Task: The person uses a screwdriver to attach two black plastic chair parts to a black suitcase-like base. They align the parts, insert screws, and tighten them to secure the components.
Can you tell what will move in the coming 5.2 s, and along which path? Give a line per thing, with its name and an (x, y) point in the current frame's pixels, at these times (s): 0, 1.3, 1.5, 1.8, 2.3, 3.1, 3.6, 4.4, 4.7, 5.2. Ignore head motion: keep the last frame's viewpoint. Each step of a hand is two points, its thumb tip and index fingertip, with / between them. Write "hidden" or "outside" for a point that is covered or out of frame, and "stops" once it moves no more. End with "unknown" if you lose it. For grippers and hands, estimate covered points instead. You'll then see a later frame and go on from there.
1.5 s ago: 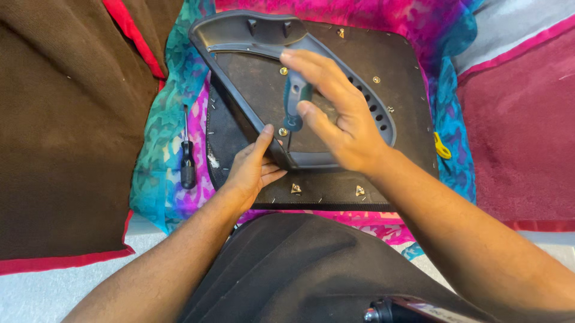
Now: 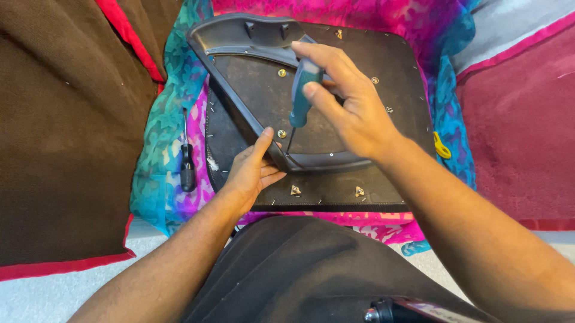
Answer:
teal and grey screwdriver: (303, 94) (299, 105) (301, 105) (296, 108) (291, 105) (296, 100) (300, 100) (296, 103) (290, 102) (290, 106)
right hand: (299, 98)/(300, 56) (294, 105)/(294, 68) (292, 111)/(294, 75) (292, 108)/(292, 76) (293, 113)/(279, 70) (286, 104)/(292, 64) (289, 107)/(291, 76) (289, 108)/(288, 73) (273, 108)/(276, 79) (280, 110)/(279, 73)

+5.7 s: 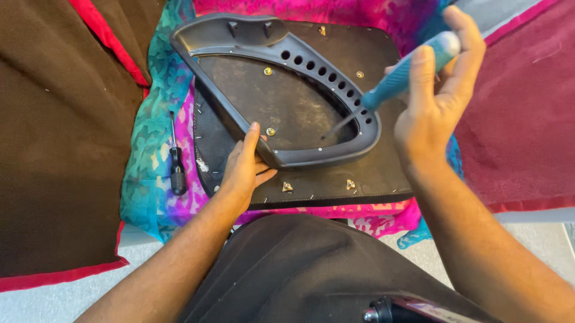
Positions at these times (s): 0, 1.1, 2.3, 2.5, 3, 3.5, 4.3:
teal and grey screwdriver: (395, 81) (467, 130) (389, 227) (383, 249) (379, 269) (364, 268) (343, 265)
black plastic chair armrest: (274, 92) (275, 25) hidden hidden hidden hidden hidden
black plastic chair armrest: hidden hidden (319, 277) (319, 277) (319, 277) (319, 277) (279, 274)
left hand: (255, 129)/(266, 139) (285, 34)/(281, 53) (284, 191)/(288, 190) (283, 217)/(287, 218) (300, 247)/(297, 245) (301, 257)/(284, 237) (266, 244)/(245, 213)
right hand: (418, 57)/(447, 28) (498, 101)/(525, 82) (375, 218)/(373, 209) (368, 242)/(369, 238) (363, 265)/(367, 263) (347, 270)/(350, 262) (330, 278)/(332, 256)

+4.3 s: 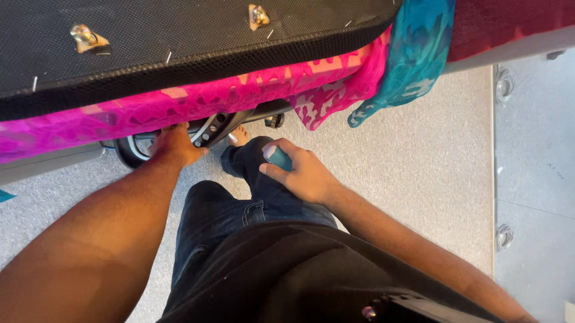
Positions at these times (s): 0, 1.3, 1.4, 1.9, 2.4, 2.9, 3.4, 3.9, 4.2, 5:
teal and grey screwdriver: (280, 160) (320, 161) (338, 157) (413, 143) (373, 105) (372, 112) (387, 74) (382, 71) (361, 47) (368, 16)
black plastic chair armrest: (184, 139) (239, 170) (248, 175) (303, 81) outside outside outside outside outside outside
left hand: (209, 152)/(185, 119) (251, 208)/(236, 192) (256, 212)/(243, 195) (260, 169)/(251, 142) (211, 93)/(213, 63) (197, 88)/(204, 54) (285, 77)/(283, 81) (290, 75)/(293, 77) (298, 67)/(310, 66) (297, 74)/(302, 62)
right hand: (264, 170)/(270, 153) (303, 165)/(312, 151) (320, 158)/(332, 149) (432, 100)/(410, 103) (361, 68)/(366, 77) (351, 78)/(359, 88) (373, 71)/(389, 49) (364, 95)/(402, 52) (356, 85)/(381, 35) (361, 69)/(383, 16)

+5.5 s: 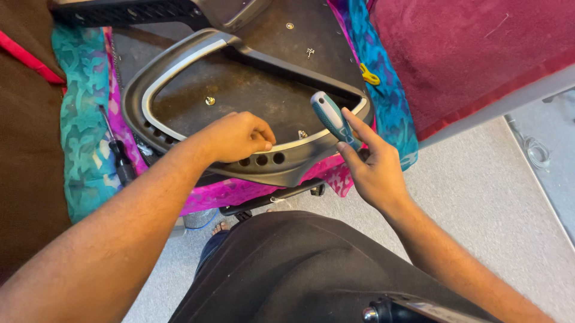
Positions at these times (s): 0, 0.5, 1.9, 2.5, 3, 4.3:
teal and grey screwdriver: (335, 121) (328, 138) (326, 139) (325, 138) (323, 139) (335, 138)
left hand: (268, 148)/(271, 143) (257, 160)/(246, 160) (193, 158)/(196, 155) (204, 161)/(195, 156) (200, 109)/(199, 91) (287, 205)/(286, 146)
right hand: (339, 146)/(346, 107) (331, 161)/(339, 132) (326, 159)/(331, 137) (326, 158)/(331, 136) (324, 160)/(329, 138) (333, 158)/(340, 134)

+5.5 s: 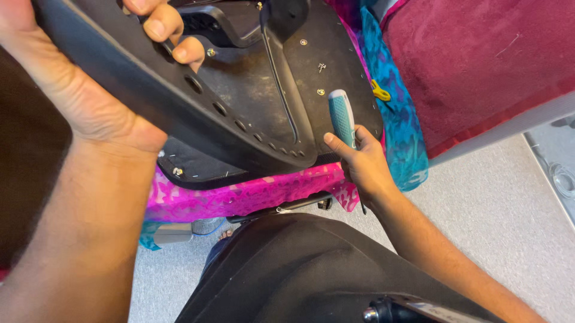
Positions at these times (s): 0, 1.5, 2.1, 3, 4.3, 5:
teal and grey screwdriver: (343, 126) (358, 108) (354, 112) (309, 94) (257, 121) (259, 133)
black plastic chair armrest: (202, 94) (223, 116) (218, 113) (203, 124) stops
left hand: (55, 35)/(134, 4) (157, 138)/(184, 140) (278, 144)/(266, 117) (310, 104)/(320, 110) (258, 137)/(248, 128) (251, 149)/(249, 134)
right hand: (328, 139)/(337, 138) (341, 116)/(350, 115) (344, 119)/(350, 123) (312, 123)/(321, 88) (347, 79)/(347, 72) (329, 80)/(332, 75)

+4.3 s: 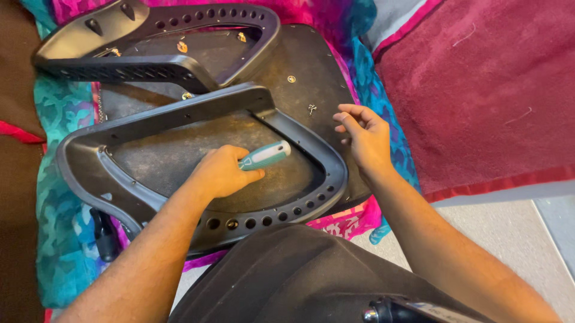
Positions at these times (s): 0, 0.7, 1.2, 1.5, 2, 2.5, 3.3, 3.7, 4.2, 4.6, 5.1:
teal and grey screwdriver: (258, 159) (260, 170) (260, 169) (259, 169) (231, 121) (187, 146) (71, 200) (100, 201) (92, 205) (73, 180) (95, 212)
black plastic chair armrest: (205, 163) (205, 163) (205, 163) (205, 163) (205, 163) (205, 163) (210, 185) (208, 186) (214, 172) (224, 167) (229, 165)
left hand: (260, 175)/(249, 166) (254, 187)/(250, 171) (254, 186)/(250, 172) (254, 185)/(250, 175) (248, 137)/(241, 137) (212, 156)/(210, 164) (112, 193)/(84, 207) (127, 201)/(127, 217) (119, 197)/(118, 212) (108, 182)/(99, 189) (128, 211)/(120, 215)
right hand: (342, 115)/(341, 108) (323, 113)/(325, 108) (320, 112)/(323, 110) (330, 110)/(334, 109) (306, 130)/(305, 125) (272, 128)/(271, 125) (290, 134)/(290, 133) (291, 132)/(291, 129) (364, 156)/(359, 154) (361, 145)/(356, 143) (347, 108)/(343, 105)

